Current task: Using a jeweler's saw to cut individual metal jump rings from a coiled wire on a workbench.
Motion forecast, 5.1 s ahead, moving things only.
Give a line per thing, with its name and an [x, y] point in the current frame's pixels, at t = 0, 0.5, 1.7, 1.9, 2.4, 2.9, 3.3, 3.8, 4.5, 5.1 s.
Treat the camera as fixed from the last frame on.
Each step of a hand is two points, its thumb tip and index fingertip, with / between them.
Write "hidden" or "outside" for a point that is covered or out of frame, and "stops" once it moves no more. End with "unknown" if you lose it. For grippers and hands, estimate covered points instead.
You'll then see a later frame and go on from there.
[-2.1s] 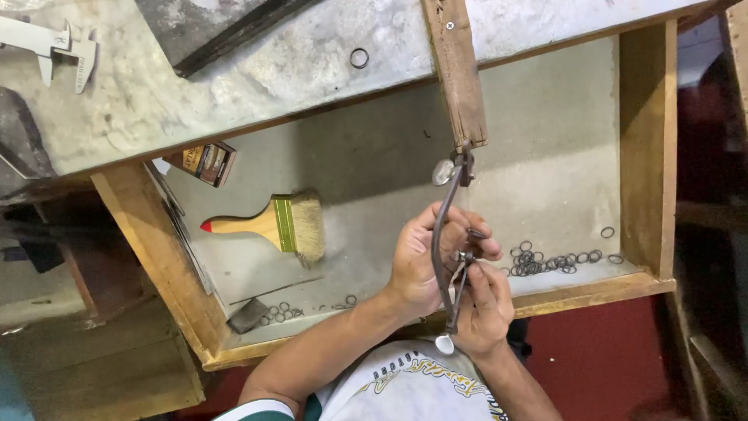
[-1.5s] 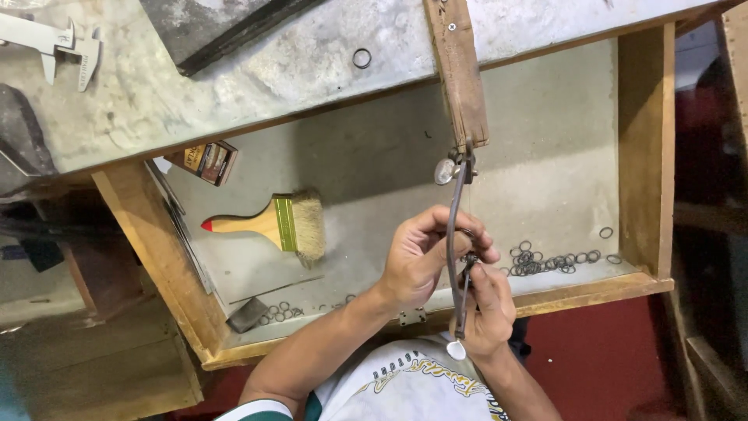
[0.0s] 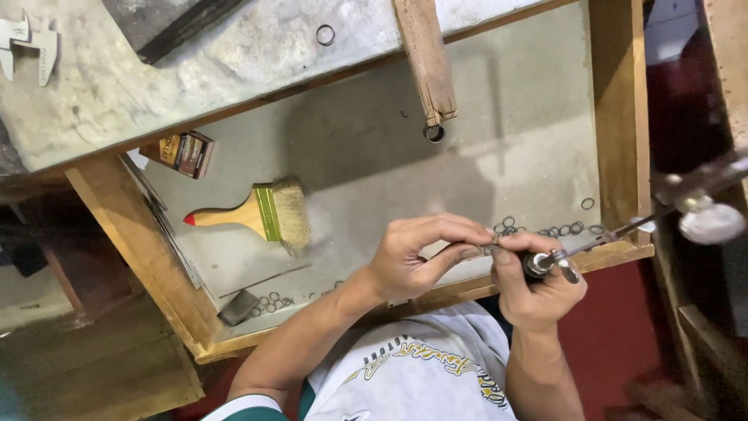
jeweler's saw: [619, 230] [600, 192] [572, 198] stops
dark wire coil: [434, 133] [434, 133] [434, 184] [457, 190] [468, 211] [484, 253] [486, 271] [487, 279] [479, 282] [478, 278]
single metal ring: [325, 35] [325, 35] [325, 35] [325, 35] [387, 125] [460, 232] [465, 248] [467, 256] stops
left hand: [482, 245]/[489, 239] [455, 154]/[407, 129] [438, 178]/[433, 159] [368, 99]/[339, 55] [356, 113]/[356, 107] [462, 246]/[457, 231] [459, 262]/[460, 252] [460, 271]/[459, 257] stops
right hand: [492, 240]/[500, 237] [562, 257]/[592, 249] [434, 196]/[449, 169] [453, 194]/[468, 173] [466, 210]/[479, 190] [477, 245]/[496, 221] [483, 260]/[494, 239] [482, 268]/[494, 246] [478, 272]/[488, 246] [478, 267]/[487, 248]

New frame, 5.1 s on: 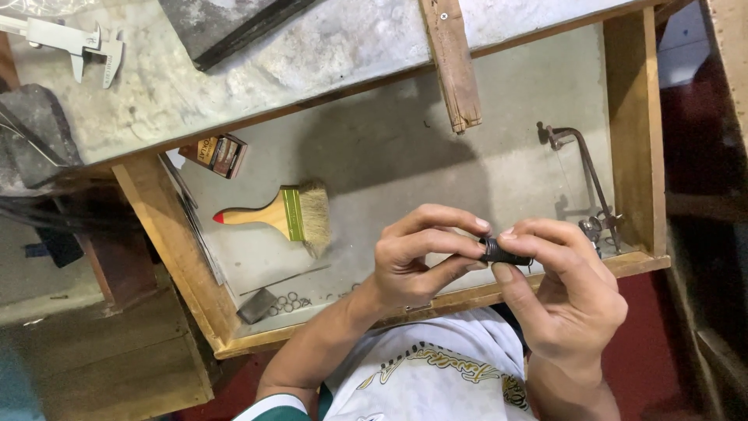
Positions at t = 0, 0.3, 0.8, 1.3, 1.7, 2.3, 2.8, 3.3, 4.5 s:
dark wire coil: [507, 251] [505, 251] [503, 248] [499, 244] [497, 243] [493, 236] [470, 237] [471, 260] [483, 226]
thin metal needle file: hidden hidden hidden hidden hidden hidden outside [608, 24] [525, 310]
left hand: [479, 259]/[481, 249] [481, 260]/[480, 248] [482, 256]/[478, 246] [478, 254]/[474, 243] [472, 250]/[469, 243] [463, 244]/[464, 237] [442, 246]/[441, 238] [443, 262]/[443, 260] [459, 239]/[460, 228]
right hand: [499, 259]/[509, 240] [497, 257]/[507, 238] [494, 251]/[503, 235] [489, 250]/[501, 231] [490, 251]/[502, 235] [503, 254]/[524, 223] outside [635, 72]/[625, 75] [492, 259]/[496, 258]

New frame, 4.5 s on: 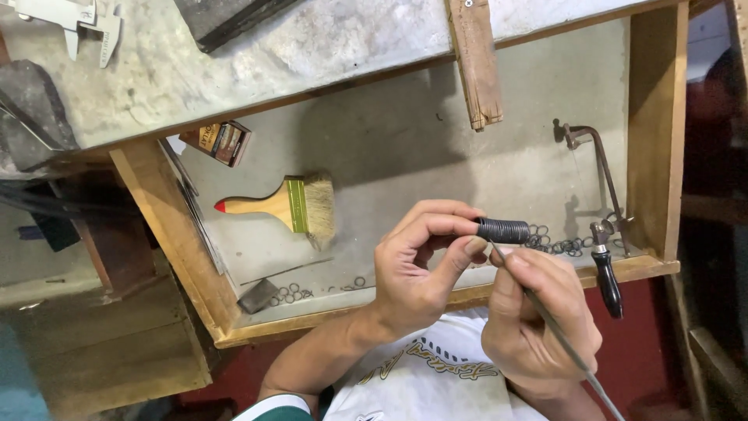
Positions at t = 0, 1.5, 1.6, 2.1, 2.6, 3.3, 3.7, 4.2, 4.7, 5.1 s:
dark wire coil: [503, 230] [503, 237] [503, 237] [503, 237] [493, 238] [499, 284] [501, 295] [500, 294] [501, 285] [503, 266]
thin metal needle file: [556, 330] [553, 332] [553, 331] [553, 331] [570, 334] [576, 341] [574, 356] [570, 351] [570, 343] [569, 331]
left hand: [477, 244]/[478, 231] [477, 249]/[476, 238] [475, 250]/[475, 237] [474, 249]/[474, 239] [466, 252]/[466, 241] [475, 267]/[487, 265] [483, 276]/[492, 278] [481, 273]/[490, 272] [483, 269]/[493, 270] [490, 257]/[501, 258]
right hand: [510, 265]/[515, 264] [506, 268]/[511, 268] [502, 267]/[510, 267] [503, 265]/[509, 268] [501, 275]/[503, 269] [497, 318]/[533, 293] [494, 325]/[532, 305] [494, 322]/[529, 302] [496, 314]/[532, 297] [506, 295]/[537, 275]

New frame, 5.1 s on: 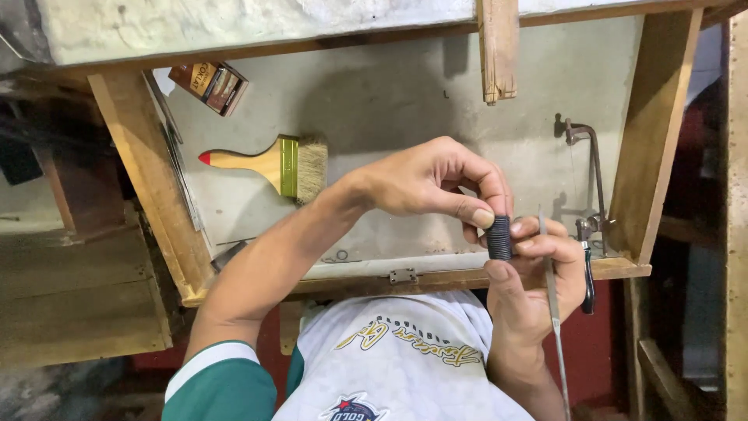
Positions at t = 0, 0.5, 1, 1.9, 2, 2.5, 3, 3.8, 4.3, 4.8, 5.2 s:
jeweler's saw: [590, 199] [590, 199] [590, 199] [590, 199] [590, 199] [590, 199] [642, 195] [599, 80] [622, 97] [615, 98] [611, 102]
dark wire coil: [499, 237] [501, 228] [503, 217] [461, 172] [459, 170] [464, 160] [473, 147] [477, 114] stops
left hand: [491, 223]/[499, 228] [494, 213]/[501, 218] [457, 81]/[458, 75] [454, 173]/[461, 134] [450, 176]/[460, 142] [456, 175]/[463, 142] [468, 158]/[469, 132] [471, 116]/[471, 99] [472, 120]/[471, 109] [479, 108]/[475, 102] [472, 112]/[466, 101]
right hand: [497, 268]/[528, 252] [505, 256]/[532, 240] [517, 234]/[532, 231] outside/[624, 5] unknown

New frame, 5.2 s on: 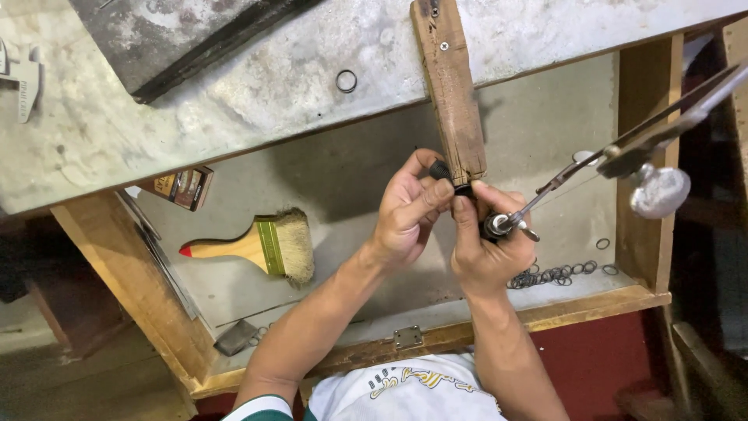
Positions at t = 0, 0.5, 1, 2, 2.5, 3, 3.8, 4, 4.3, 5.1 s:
jeweler's saw: [596, 164] [551, 187] [471, 199] [464, 206] [482, 195] [494, 178] [482, 206] [463, 211] [481, 217] [475, 216]
right hand: [465, 191]/[482, 183] [490, 262]/[510, 226] [484, 241]/[486, 209] [496, 237]/[495, 215] [509, 227]/[501, 206] [527, 223]/[523, 198] [474, 257]/[484, 233] [468, 268]/[477, 246] [466, 284]/[481, 252] [471, 290]/[484, 257]

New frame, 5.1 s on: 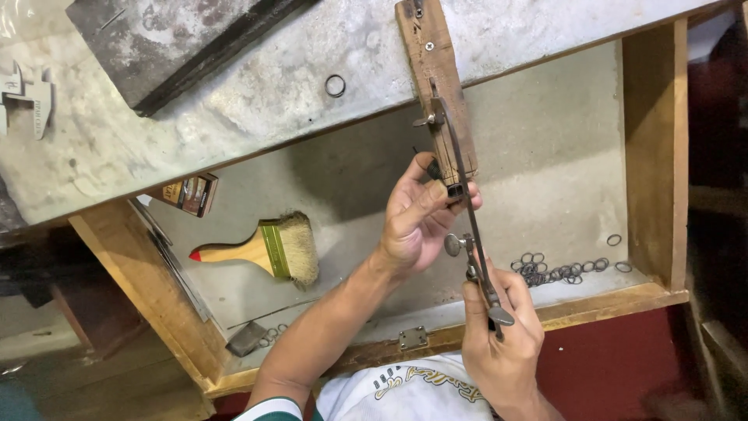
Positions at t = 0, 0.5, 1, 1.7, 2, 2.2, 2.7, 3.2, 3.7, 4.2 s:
jeweler's saw: [470, 216] [469, 211] [472, 213] [469, 211] [467, 199] [464, 186] [462, 194] [465, 222] [470, 229] [463, 199]
right hand: [470, 291]/[483, 257] [467, 288]/[483, 252] [470, 291]/[481, 257] [466, 285]/[481, 252] [466, 274]/[476, 240] [464, 263]/[472, 232] [462, 269]/[476, 235] [464, 292]/[477, 257] [470, 295]/[481, 261] [464, 267]/[475, 234]

